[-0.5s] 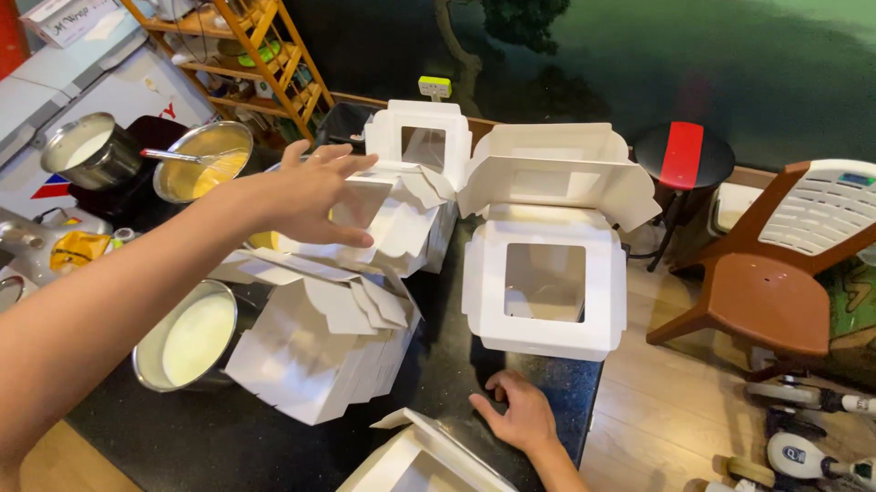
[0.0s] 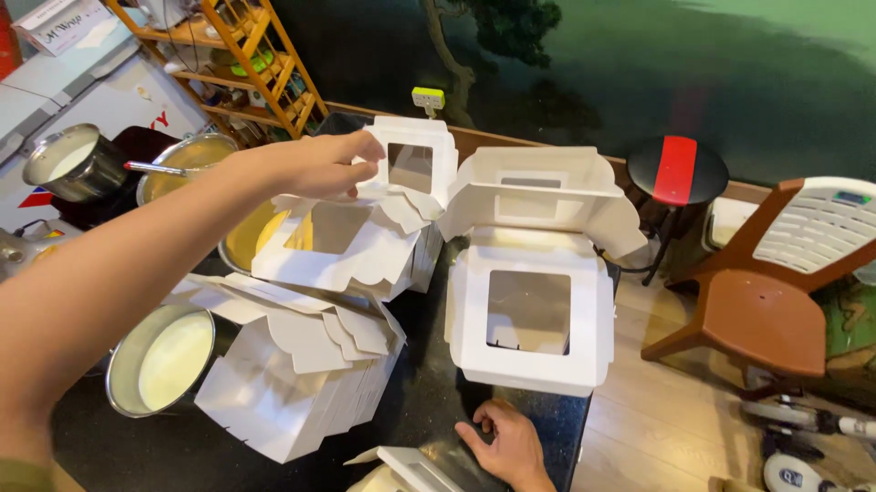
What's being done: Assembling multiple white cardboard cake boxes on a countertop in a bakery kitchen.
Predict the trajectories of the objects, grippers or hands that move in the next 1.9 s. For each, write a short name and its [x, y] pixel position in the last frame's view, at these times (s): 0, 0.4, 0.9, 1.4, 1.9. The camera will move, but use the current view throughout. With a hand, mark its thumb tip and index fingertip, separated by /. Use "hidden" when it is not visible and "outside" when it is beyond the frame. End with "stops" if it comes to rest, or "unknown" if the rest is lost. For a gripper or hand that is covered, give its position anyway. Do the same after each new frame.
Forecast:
white cardboard cake box with window lid: [409, 164] [409, 164] [419, 173] [401, 173] [470, 212]
left hand: [374, 172]/[375, 163] [399, 169]/[401, 174] [418, 195]/[459, 121] [415, 188]/[417, 170] [546, 306]/[550, 272]
right hand: [460, 428]/[480, 422] [468, 426]/[486, 420] [472, 432]/[491, 424] [474, 423]/[497, 416] [477, 406]/[488, 409]

